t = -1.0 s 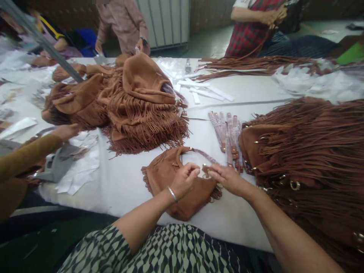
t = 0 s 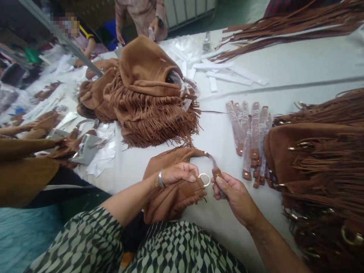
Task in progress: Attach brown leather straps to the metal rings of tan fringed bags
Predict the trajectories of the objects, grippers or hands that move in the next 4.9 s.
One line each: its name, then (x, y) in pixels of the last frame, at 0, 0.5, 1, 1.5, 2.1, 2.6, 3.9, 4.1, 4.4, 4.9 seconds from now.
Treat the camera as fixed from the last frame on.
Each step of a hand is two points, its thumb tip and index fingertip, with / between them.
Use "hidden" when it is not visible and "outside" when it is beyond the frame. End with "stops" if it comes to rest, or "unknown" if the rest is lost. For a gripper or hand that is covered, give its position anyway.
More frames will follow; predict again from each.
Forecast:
tan fringed bag: (169, 186) (133, 209) (123, 210) (132, 202) (134, 202) (132, 199) (142, 196) (142, 194) stops
plastic-wrapped brown leather strap: (216, 168) (174, 209) (170, 218) (175, 223) (176, 213) (180, 213) (191, 217) (193, 221) (191, 216) (191, 216)
left hand: (197, 181)/(196, 180) (155, 201)/(161, 201) (146, 222)/(153, 215) (155, 205)/(163, 202) (158, 199)/(163, 198) (162, 207)/(169, 199) (185, 230)/(180, 217) (186, 232)/(182, 218) (185, 236)/(182, 220) (187, 239)/(182, 220)
right hand: (218, 176)/(212, 182) (166, 199)/(173, 200) (162, 207)/(168, 216) (170, 207)/(172, 206) (164, 205)/(172, 203) (167, 206)/(181, 215) (180, 253)/(194, 254) (178, 257)/(198, 268) (176, 251)/(196, 265) (180, 246)/(193, 264)

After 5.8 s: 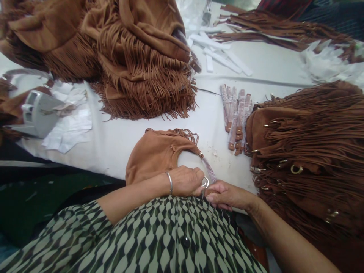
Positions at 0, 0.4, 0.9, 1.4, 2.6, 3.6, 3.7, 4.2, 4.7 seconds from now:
right hand: (207, 198)/(213, 205) (203, 194)/(210, 204) (210, 194)/(215, 206) (207, 194)/(209, 206) (208, 194)/(202, 197) (209, 194)/(207, 199) (209, 196)/(206, 202) (207, 193)/(204, 198) (209, 189)/(211, 192)

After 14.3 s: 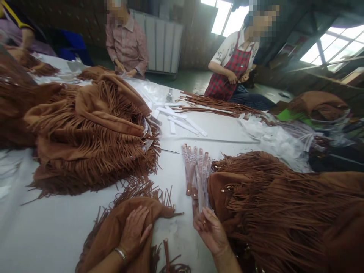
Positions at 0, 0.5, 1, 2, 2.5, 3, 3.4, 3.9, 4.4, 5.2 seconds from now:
tan fringed bag: (125, 231) outside outside (131, 255) (124, 263) outside outside outside outside outside
plastic-wrapped brown leather strap: (201, 196) outside outside (201, 257) (182, 242) outside outside outside outside outside
left hand: (150, 224)/(151, 212) (142, 214)/(149, 226) outside (169, 213)/(169, 211) (161, 223)/(162, 217) outside/(127, 259) outside unknown

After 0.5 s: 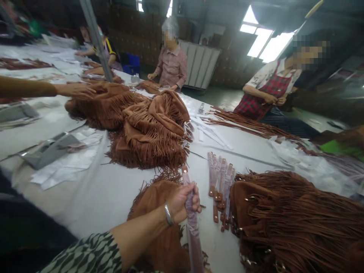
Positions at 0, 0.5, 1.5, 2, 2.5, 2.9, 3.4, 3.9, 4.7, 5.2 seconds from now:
tan fringed bag: (159, 216) (159, 216) (160, 226) (161, 224) (157, 233) (155, 239) (163, 239) (164, 230) (160, 228) (161, 227)
plastic-wrapped brown leather strap: (192, 224) (190, 237) (223, 242) (211, 221) (195, 236) (191, 249) (199, 215) (215, 250) (204, 246) (218, 235)
left hand: (195, 181)/(197, 192) (198, 205)/(193, 221) (195, 203)/(195, 201) (194, 202)/(194, 200) (180, 221)/(180, 209) (177, 232)/(182, 218) unknown

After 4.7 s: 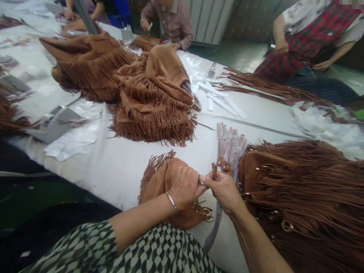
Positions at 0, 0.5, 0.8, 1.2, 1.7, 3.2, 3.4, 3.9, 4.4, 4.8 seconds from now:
tan fringed bag: (171, 193) (173, 192) (173, 192) (173, 189) (169, 186) (173, 187) (173, 188) (173, 186) stops
plastic-wrapped brown leather strap: (217, 212) (232, 203) (239, 219) (226, 215) (212, 208) (213, 194) (211, 194) (208, 196) (203, 196) (203, 187)
left hand: (207, 183)/(197, 180) (207, 184)/(198, 182) (206, 185)/(198, 181) (204, 184)/(197, 175) (196, 183)/(191, 173) (201, 186)/(194, 181) (197, 186)/(192, 181) (196, 189)/(193, 182) (196, 192)/(195, 180) (193, 190)/(191, 182)
right hand: (202, 175)/(208, 181) (220, 189)/(216, 202) (218, 187)/(217, 197) (213, 189)/(209, 187) (206, 188)/(202, 184) (208, 192)/(208, 199) (205, 192)/(204, 200) (201, 194)/(202, 201) (198, 195)/(197, 202) (201, 186)/(200, 193)

